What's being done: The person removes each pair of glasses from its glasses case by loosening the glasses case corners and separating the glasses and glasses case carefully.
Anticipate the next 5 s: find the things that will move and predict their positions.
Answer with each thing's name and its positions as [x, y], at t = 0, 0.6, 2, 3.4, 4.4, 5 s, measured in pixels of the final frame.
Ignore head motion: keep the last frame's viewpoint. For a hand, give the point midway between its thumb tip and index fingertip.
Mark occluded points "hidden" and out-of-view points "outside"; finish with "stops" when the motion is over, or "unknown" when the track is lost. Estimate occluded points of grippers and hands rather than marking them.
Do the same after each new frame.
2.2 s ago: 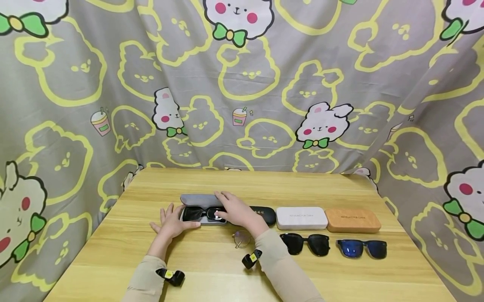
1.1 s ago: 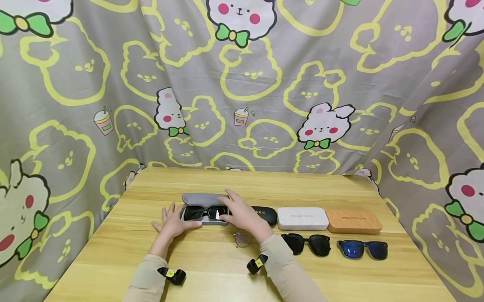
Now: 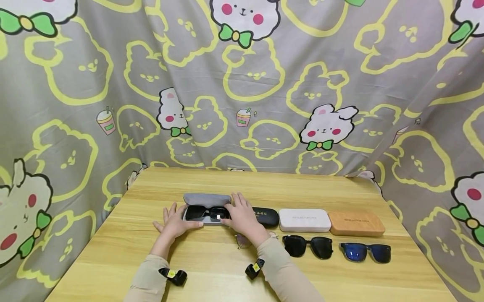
gray glasses case: [208, 204] hidden [207, 203] hidden [207, 216] [208, 203]

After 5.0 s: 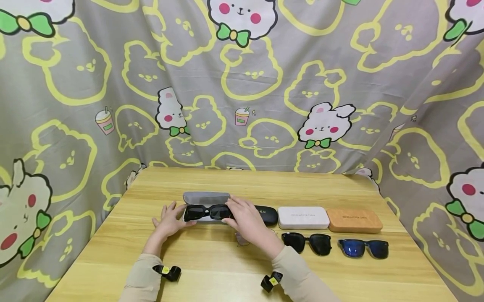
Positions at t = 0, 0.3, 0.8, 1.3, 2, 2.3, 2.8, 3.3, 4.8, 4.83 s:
thick black rectangular sunglasses: [208, 211] [206, 218] [203, 228] [204, 229] [203, 232] stops
right hand: [223, 213] [222, 218] [218, 227] [218, 229] [218, 232] [218, 236] stops

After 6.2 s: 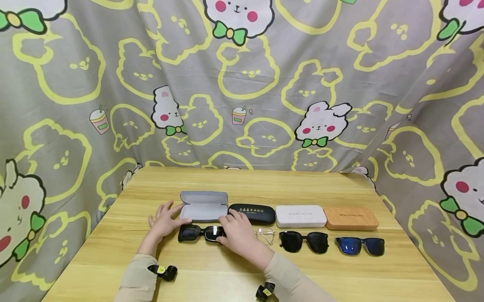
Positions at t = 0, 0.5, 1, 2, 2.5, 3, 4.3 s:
right hand: [218, 231] [219, 219] [215, 200] [209, 187] [213, 188] [213, 191] [208, 197]

